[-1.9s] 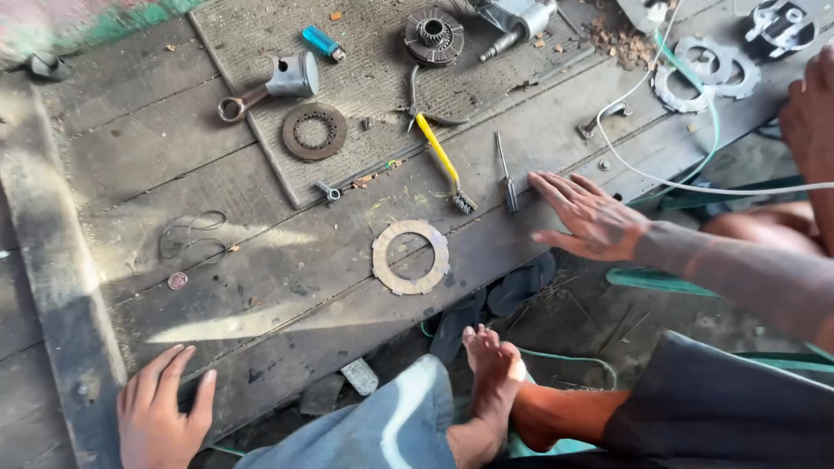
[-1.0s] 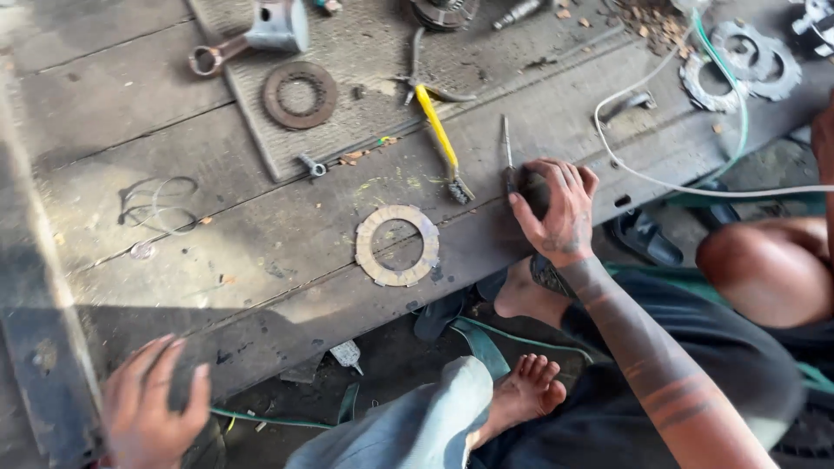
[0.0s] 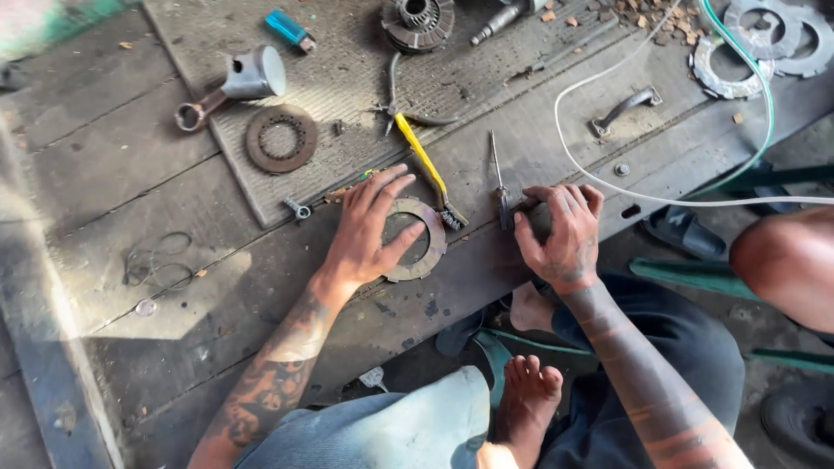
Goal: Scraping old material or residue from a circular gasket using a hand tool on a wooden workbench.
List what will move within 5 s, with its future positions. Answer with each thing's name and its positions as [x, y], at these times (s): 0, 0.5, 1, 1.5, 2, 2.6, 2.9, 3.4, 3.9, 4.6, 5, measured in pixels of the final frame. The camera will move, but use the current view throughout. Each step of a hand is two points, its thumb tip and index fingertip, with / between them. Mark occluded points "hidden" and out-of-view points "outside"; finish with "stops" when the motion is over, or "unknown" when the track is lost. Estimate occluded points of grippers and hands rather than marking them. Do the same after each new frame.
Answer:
tan notched gasket ring: [407, 240] [409, 249] [414, 266] [418, 268] [418, 280] [427, 256] stops
small black-handled screwdriver: [500, 186] [500, 186] [500, 186] [526, 203] [497, 269] [426, 261] [423, 262] [426, 267] [426, 260] stops
left hand: [423, 227]/[416, 179] [402, 218]/[410, 204] [397, 220]/[398, 207] [401, 230]/[401, 214] [416, 246]/[393, 227] [397, 234]/[388, 228] [400, 264]/[398, 238] [408, 287]/[421, 238] stops
right hand: [517, 211]/[527, 195] [517, 210]/[532, 193] [492, 211]/[519, 193] [525, 219]/[545, 208] [489, 288]/[522, 279] [417, 269]/[418, 254] [415, 258]/[414, 249] [422, 263]/[426, 266] stops

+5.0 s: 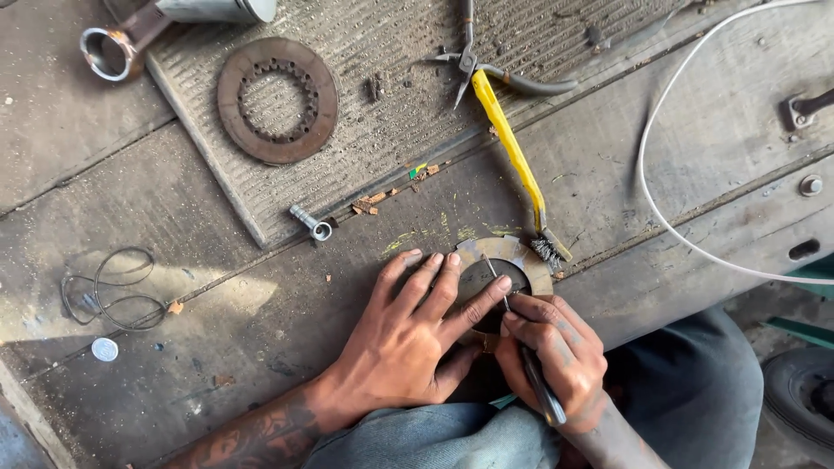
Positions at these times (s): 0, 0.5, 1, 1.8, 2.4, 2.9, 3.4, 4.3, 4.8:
right hand: [504, 326]/[510, 329] [505, 320]/[510, 325] [502, 321]/[510, 317] [499, 321]/[497, 321] [500, 317]/[500, 312] [503, 318]/[503, 316] [500, 319]/[499, 321] [499, 325]/[502, 326] [511, 323]/[514, 327]

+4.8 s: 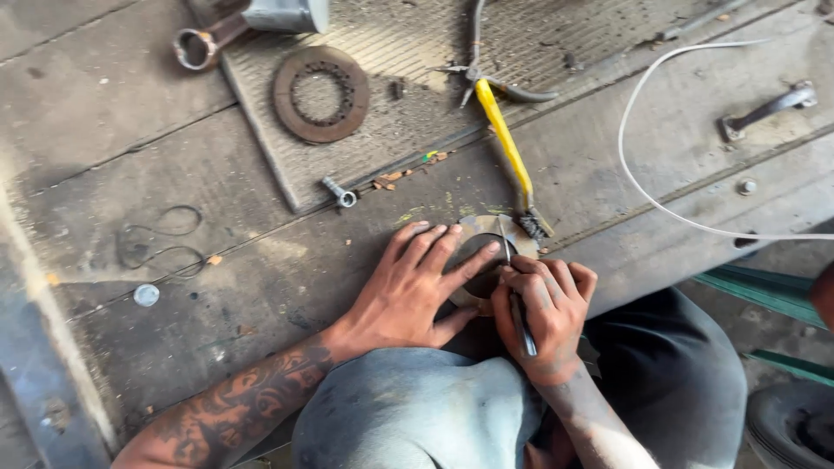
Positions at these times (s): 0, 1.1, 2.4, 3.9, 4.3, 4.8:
tan notched gasket ring: [486, 266] [486, 266] [487, 265] [486, 267] [494, 291] [485, 285]
small black-handled screwdriver: [513, 289] [508, 299] [506, 302] [531, 301] [542, 310] [544, 310]
left hand: [475, 313]/[497, 247] [478, 313]/[496, 249] [476, 315]/[497, 251] [474, 290]/[485, 220] [482, 268]/[503, 243] [477, 262]/[482, 230]
right hand: [502, 277]/[505, 281] [496, 286]/[499, 293] [497, 287]/[496, 298] [517, 290]/[522, 286] [524, 298]/[531, 293] [527, 298]/[533, 295]

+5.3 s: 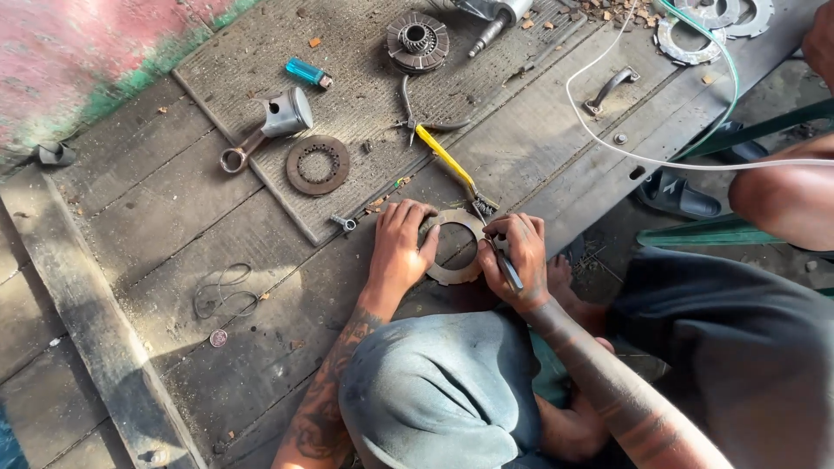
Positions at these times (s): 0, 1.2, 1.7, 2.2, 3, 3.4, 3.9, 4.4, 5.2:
tan notched gasket ring: [453, 246] [449, 252] [450, 252] [444, 247] [445, 244] [447, 245] [441, 251] [437, 235] [472, 228]
small black-handled screwdriver: [495, 248] [500, 250] [520, 267] [474, 252] [487, 236] [481, 216] [475, 193] [513, 181] [517, 230]
yellow-handled wire brush: [452, 165] [452, 165] [452, 165] [452, 165] [452, 165] [452, 165] [449, 160] [470, 143] [471, 141]
left hand: [437, 227]/[433, 216] [441, 230]/[440, 203] [436, 232]/[434, 211] [426, 233]/[430, 225] [432, 235]/[435, 210] [423, 234]/[429, 209] [431, 234]/[420, 218] [402, 228]/[398, 201] [434, 246]/[434, 233]
right hand: [479, 239]/[486, 233] [483, 252]/[480, 240] [509, 272]/[507, 263] [474, 254]/[459, 248] [476, 240]/[467, 230] [507, 252]/[490, 249] [485, 209]/[476, 202] [501, 184]/[492, 167] [501, 241]/[493, 231]

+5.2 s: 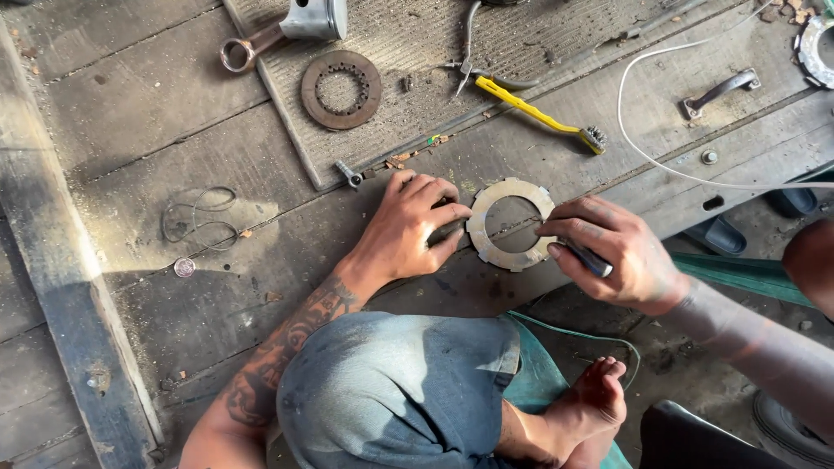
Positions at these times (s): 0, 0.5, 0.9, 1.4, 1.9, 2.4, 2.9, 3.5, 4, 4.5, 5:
small black-handled screwdriver: [568, 244] [543, 232] [540, 243] [539, 236] [539, 218] [586, 188] [555, 237] [545, 221] [525, 226] [540, 225] [527, 233]
left hand: [459, 231]/[464, 216] [478, 244]/[473, 197] [477, 244]/[471, 193] [478, 246]/[465, 189] [479, 247]/[466, 190] [477, 246]/[468, 190] [465, 250]/[479, 227] [466, 231]/[471, 227] [465, 221]/[472, 210] [472, 239]/[481, 184] [475, 235]/[485, 193]
right hand: [545, 251]/[538, 235] [539, 244]/[534, 225] [523, 253]/[519, 237] [523, 248]/[519, 232] [530, 229]/[527, 213] [571, 197]/[567, 182] [553, 257]/[546, 241] [544, 238]/[528, 203] [539, 249]/[519, 206] [545, 247]/[529, 205] [528, 253]/[514, 213]

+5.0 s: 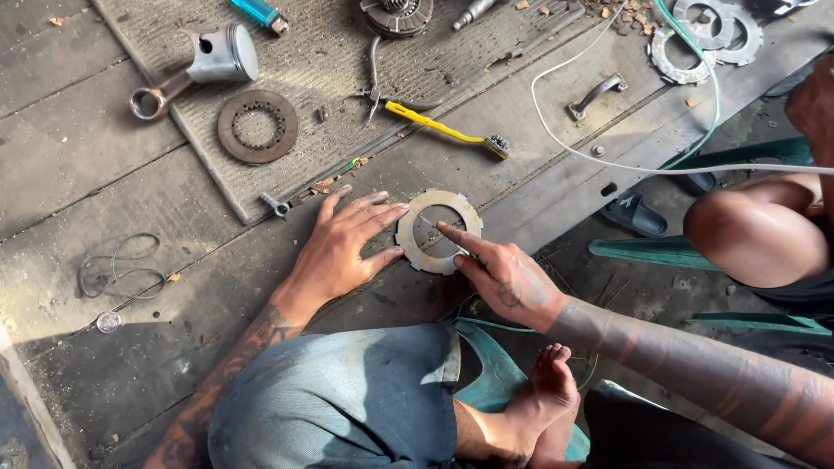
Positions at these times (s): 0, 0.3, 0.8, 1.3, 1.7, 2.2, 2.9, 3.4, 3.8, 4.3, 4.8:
small black-handled screwdriver: [452, 241] [447, 239] [443, 242] [451, 233] [448, 239] [448, 231] [444, 231] [441, 228] hidden hidden hidden
left hand: [405, 250]/[409, 210] [404, 250]/[407, 209] [404, 249]/[405, 207] [405, 251]/[404, 209] [407, 251]/[404, 210] [407, 254]/[399, 198] stops

